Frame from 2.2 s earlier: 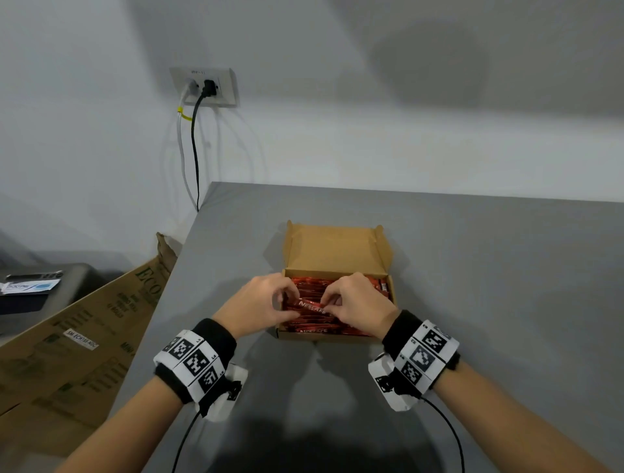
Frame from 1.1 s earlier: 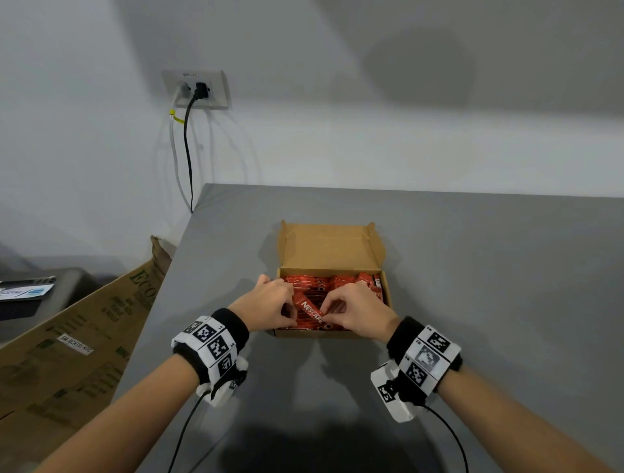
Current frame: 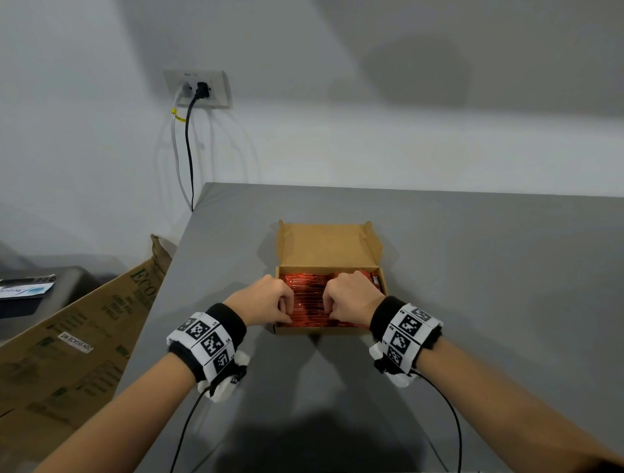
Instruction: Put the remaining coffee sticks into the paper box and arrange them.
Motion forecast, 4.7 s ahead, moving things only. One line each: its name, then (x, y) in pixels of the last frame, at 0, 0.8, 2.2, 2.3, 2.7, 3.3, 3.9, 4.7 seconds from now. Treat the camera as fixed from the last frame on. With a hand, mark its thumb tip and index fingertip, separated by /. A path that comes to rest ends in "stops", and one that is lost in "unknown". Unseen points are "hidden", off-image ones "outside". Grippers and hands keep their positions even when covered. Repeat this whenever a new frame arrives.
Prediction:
red Nescafe coffee stick: hidden hidden (320, 245) (329, 250) (320, 285) (306, 314) (300, 317) hidden
left hand: (291, 320)/(289, 316) (295, 321)/(285, 317) (317, 257)/(318, 262) (319, 269)/(321, 264) (300, 309)/(298, 293) (299, 323)/(292, 310) (296, 319)/(292, 314) (286, 313)/(286, 322)
right hand: (329, 309)/(327, 312) (314, 312)/(319, 311) (337, 262)/(340, 239) (319, 268)/(320, 264) (323, 280)/(321, 280) (311, 312)/(309, 310) (303, 316)/(303, 313) (317, 320)/(314, 321)

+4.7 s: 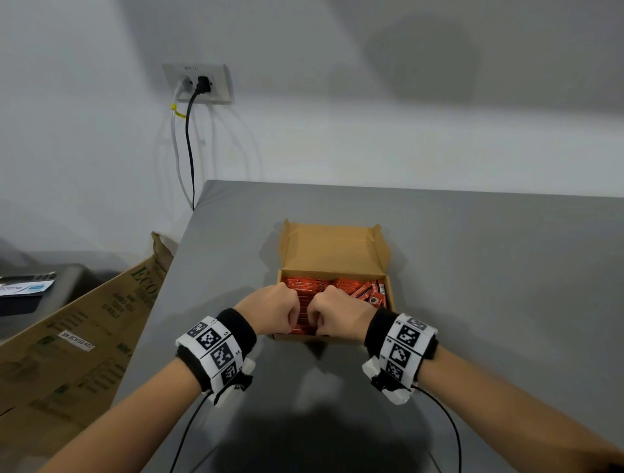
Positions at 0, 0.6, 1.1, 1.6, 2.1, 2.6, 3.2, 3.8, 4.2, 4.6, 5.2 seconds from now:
red Nescafe coffee stick: (375, 300) (370, 314) (361, 321) (338, 291) (331, 284) (330, 275) (324, 286) (311, 326) (301, 331) hidden hidden
red Nescafe coffee stick: (360, 291) (360, 291) (356, 297) (326, 279) (313, 279) (319, 272) (317, 255) (310, 274) (306, 285) (302, 295) (310, 287)
left hand: (290, 318)/(289, 328) (335, 293)/(332, 291) (349, 298)/(350, 291) (340, 287)/(330, 294) (331, 290)/(326, 291) (334, 296)/(329, 286) (324, 270)/(322, 273) (301, 330)/(295, 297) (295, 323)/(294, 296) (297, 330)/(295, 317) (305, 322)/(301, 310)
right hand: (321, 326)/(318, 328) (372, 287)/(381, 281) (361, 307)/(370, 298) (339, 266)/(344, 266) (325, 277)/(324, 278) (329, 270)/(328, 285) (323, 283)/(319, 292) (316, 324)/(315, 320) (318, 326)/(316, 331) (318, 321)/(318, 324) (325, 324)/(320, 332)

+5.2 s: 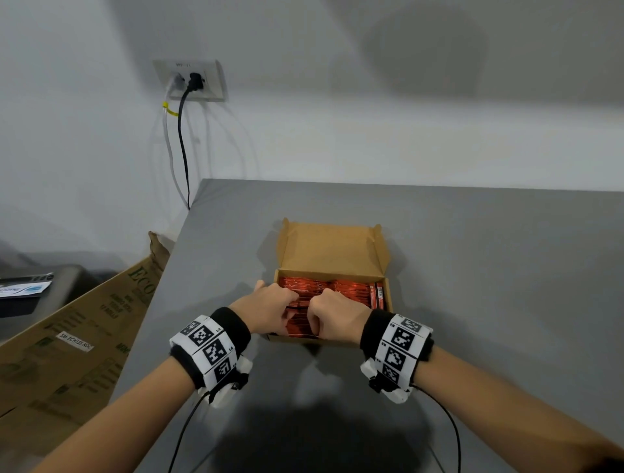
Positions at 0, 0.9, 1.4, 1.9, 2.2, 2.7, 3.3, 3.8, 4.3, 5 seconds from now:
red Nescafe coffee stick: (303, 290) (316, 273) (323, 284) (344, 283) (362, 306) (342, 330) hidden hidden hidden hidden
left hand: (302, 323)/(297, 311) (312, 278)/(327, 285) (312, 283)/(318, 276) (332, 308)/(335, 286) (344, 338)/(340, 318) (347, 335)/(338, 318) (341, 333)/(337, 314) (349, 323)/(344, 314) (349, 318)/(348, 317) (349, 326)/(350, 326)
right hand: (322, 325)/(316, 332) (317, 271)/(317, 267) (358, 273)/(338, 261) (361, 287)/(354, 279) (367, 311)/(367, 305) (351, 337)/(353, 333) (358, 325)/(360, 335) (394, 285)/(393, 293) (365, 306)/(383, 299) (367, 306)/(376, 312)

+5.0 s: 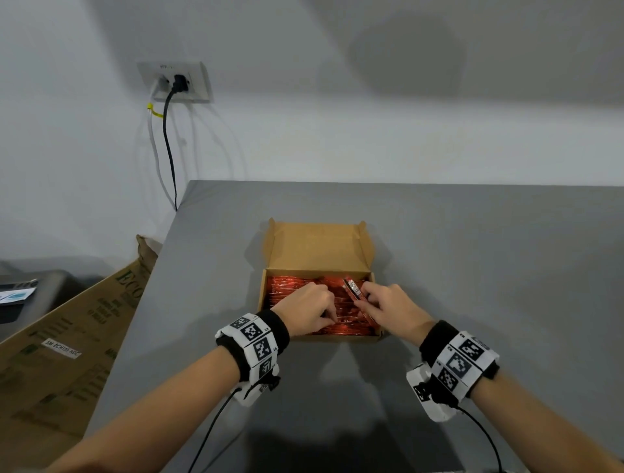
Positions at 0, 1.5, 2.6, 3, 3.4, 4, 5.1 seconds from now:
red Nescafe coffee stick: (356, 293) (361, 305) (315, 315) (324, 297) (318, 292) (321, 304) (338, 323)
left hand: (336, 320)/(338, 320) (336, 317)/(342, 285) (312, 293)/(320, 276) (311, 274)/(316, 284) (308, 276)/(309, 280) (318, 298)/(323, 292) (332, 330)/(325, 320)
right hand: (354, 299)/(362, 305) (353, 304)/(353, 287) (322, 311)/(307, 297) (319, 301)/(322, 295) (324, 293)/(320, 278) (331, 298)/(326, 289) (352, 331)/(350, 326)

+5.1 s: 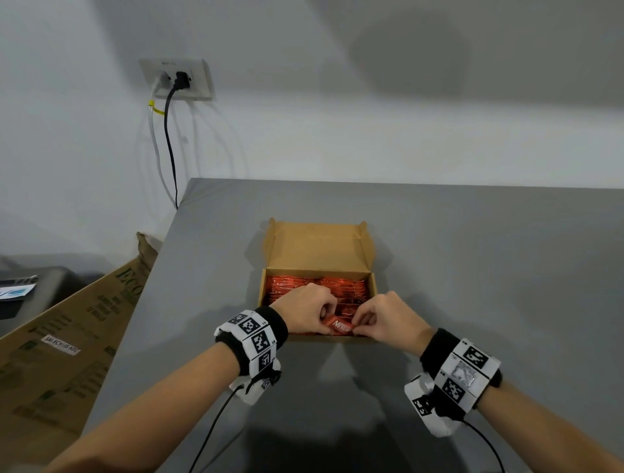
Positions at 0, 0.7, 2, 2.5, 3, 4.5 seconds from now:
left hand: (331, 330)/(325, 320) (326, 330)/(326, 331) (304, 327)/(304, 325) (306, 331)/(305, 329) (299, 328)/(301, 331) (336, 318)/(335, 319)
right hand: (352, 331)/(350, 327) (354, 332)/(354, 332) (348, 334)/(352, 330) (351, 336)/(353, 338) (347, 334)/(349, 335) (358, 318)/(354, 317)

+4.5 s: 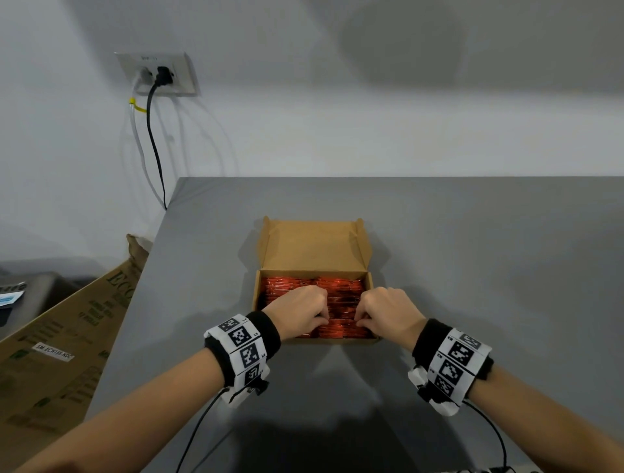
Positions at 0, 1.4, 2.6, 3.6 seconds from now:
open brown cardboard box: (314, 281) (314, 281) (314, 281) (305, 266)
left hand: (332, 318)/(331, 319) (329, 298)/(330, 295) (324, 291)/(328, 291) (251, 269)/(252, 268)
right hand: (354, 317)/(350, 316) (364, 312)/(358, 310) (361, 285)/(354, 290) (356, 268)/(361, 274)

